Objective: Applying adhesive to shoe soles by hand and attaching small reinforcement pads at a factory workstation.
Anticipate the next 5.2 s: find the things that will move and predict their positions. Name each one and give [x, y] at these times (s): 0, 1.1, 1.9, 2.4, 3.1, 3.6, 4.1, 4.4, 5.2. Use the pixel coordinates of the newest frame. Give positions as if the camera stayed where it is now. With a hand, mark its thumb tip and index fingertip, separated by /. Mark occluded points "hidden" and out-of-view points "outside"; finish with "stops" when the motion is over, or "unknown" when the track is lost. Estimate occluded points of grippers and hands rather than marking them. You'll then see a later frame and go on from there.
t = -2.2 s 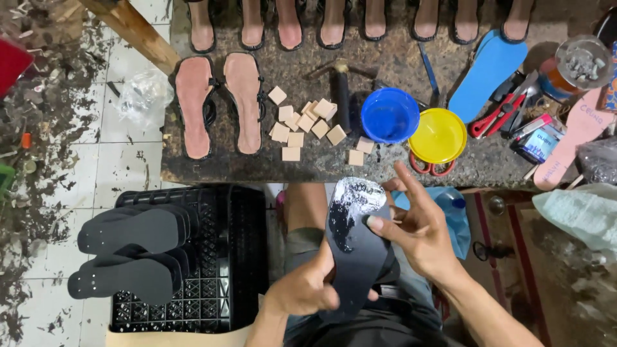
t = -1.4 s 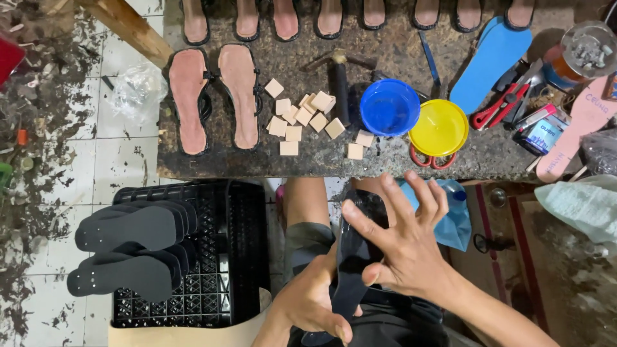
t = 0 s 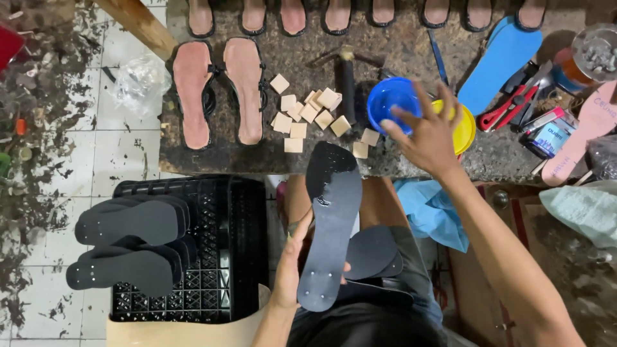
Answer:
black shoe sole: [330, 227] [370, 240] [369, 217] [368, 203] [367, 191] [362, 192] [367, 191] [367, 187] [366, 203]
left hand: [294, 241]/[319, 202] [329, 278]/[359, 229] [298, 264]/[359, 224] [286, 247]/[356, 208] [278, 224]/[353, 190] [275, 210]/[348, 180] [274, 199]/[353, 178] [275, 196]/[353, 176] [273, 211]/[354, 190]
right hand: [385, 127]/[390, 118] [376, 307]/[361, 216] [376, 296]/[368, 209] [364, 340]/[355, 256] [364, 338]/[344, 261] [387, 321]/[350, 271] [361, 326]/[336, 265] [357, 325]/[328, 271] [395, 206]/[436, 149]

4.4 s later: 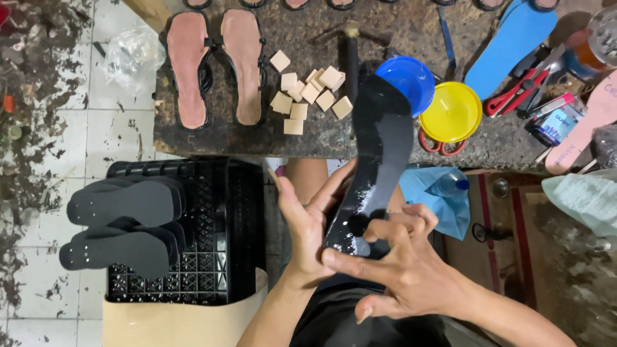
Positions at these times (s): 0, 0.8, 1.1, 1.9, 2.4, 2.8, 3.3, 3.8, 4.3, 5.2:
black shoe sole: [374, 172] [373, 188] [367, 190] [336, 228] [338, 249] [342, 250] [344, 245] [345, 243] [342, 236] [294, 238]
left hand: [277, 179]/[359, 160] [275, 194]/[360, 175] [348, 255]/[322, 196] [308, 190]/[329, 167] [323, 207]/[338, 194] [320, 209]/[337, 188] [325, 198]/[334, 206] [329, 198]/[336, 213] [318, 191]/[323, 180] [294, 175]/[305, 170]
right hand: [360, 313]/[331, 258] [402, 193]/[448, 133] [396, 189]/[414, 141] [435, 155]/[393, 139] [356, 275]/[347, 208] [361, 272]/[340, 213] [347, 304]/[341, 235] [346, 300]/[338, 245] [336, 314]/[325, 260] [346, 117]/[329, 95]

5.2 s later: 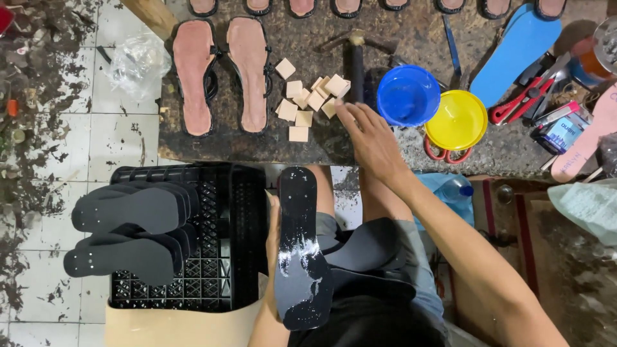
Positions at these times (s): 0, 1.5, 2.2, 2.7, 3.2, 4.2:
black shoe sole: [301, 249] [313, 191] [321, 182] [331, 231] [340, 259] [334, 250]
small square beige pad: [331, 108] [327, 137] [355, 134] [363, 194] [364, 211] [348, 197]
left hand: [300, 185]/[311, 179] [281, 144]/[313, 144] [296, 137]/[311, 142] [310, 181]/[325, 175] [329, 212]/[349, 217] [322, 200]/[341, 203]
right hand: [353, 128]/[337, 106] [336, 147]/[327, 121] [361, 137]/[372, 107] [370, 194]/[367, 150] [369, 208]/[390, 141] [387, 121]/[404, 103]

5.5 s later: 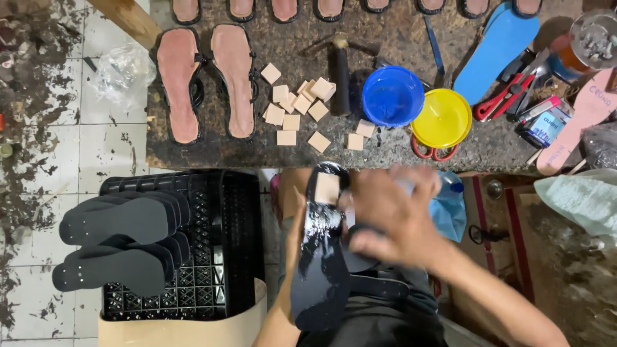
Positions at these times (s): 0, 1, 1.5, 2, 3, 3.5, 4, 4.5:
black shoe sole: [321, 249] [339, 223] [347, 222] [344, 211] [336, 205] [324, 197] [331, 197] [325, 210]
small square beige pad: [327, 188] [349, 156] [360, 159] [354, 148] [345, 134] [325, 128] [345, 126] [340, 146]
left hand: [307, 211]/[338, 195] [310, 199]/[346, 176] [324, 210]/[346, 177] [322, 199]/[362, 176] [312, 189]/[348, 162] [296, 177]/[331, 149] [304, 190]/[361, 175] [300, 201]/[352, 186]
right hand: [354, 230]/[347, 194] [356, 292]/[331, 216] [347, 320]/[330, 227] [364, 333]/[324, 261] outside/[315, 266] outside/[322, 288] [339, 304]/[319, 239] [322, 296]/[324, 248]

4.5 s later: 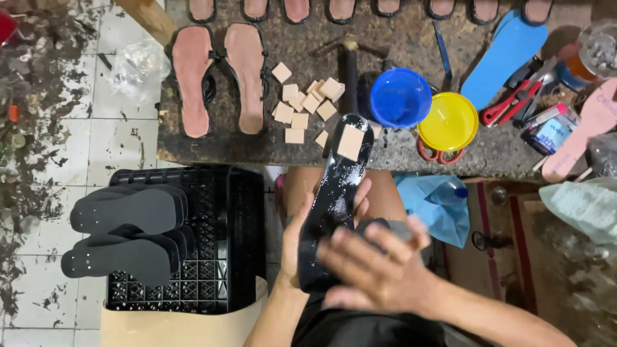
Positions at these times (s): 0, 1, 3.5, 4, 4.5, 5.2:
black shoe sole: [335, 204] [300, 191] hidden hidden hidden hidden
black shoe sole: [377, 243] [377, 243] hidden [374, 249] [360, 256] [360, 213]
small square beige pad: [351, 143] [341, 248] hidden hidden hidden hidden
left hand: [310, 195]/[361, 182] [243, 205]/[320, 176] unknown
right hand: [329, 288]/[332, 241] [379, 300]/[388, 212] unknown

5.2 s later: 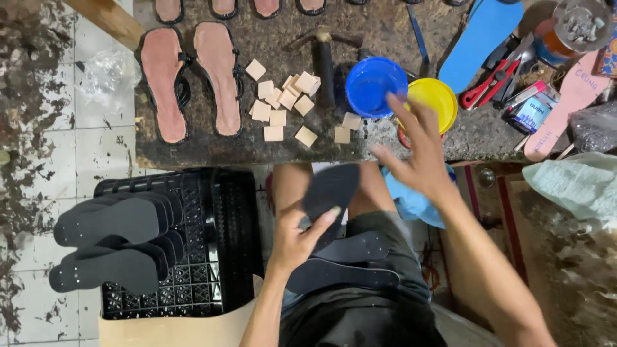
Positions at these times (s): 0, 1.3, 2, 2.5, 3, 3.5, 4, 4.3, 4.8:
black shoe sole: [328, 204] [338, 230] [338, 231] [337, 229] [337, 237] [336, 239] [337, 233] [341, 239] [345, 235]
left hand: [336, 214]/[330, 211] [302, 228]/[349, 204] [310, 246]/[325, 207] [303, 236]/[356, 229] [266, 236]/[321, 209] [266, 237]/[320, 204] [271, 231]/[354, 212] [286, 219]/[340, 203] [335, 276]/[348, 207]
right hand: [371, 153]/[387, 104] [352, 264]/[344, 184] [340, 285]/[339, 192] [328, 281]/[319, 205] [374, 244]/[354, 168] [368, 251]/[360, 167] [339, 274]/[316, 214] [357, 213]/[380, 148] [366, 247]/[358, 188]

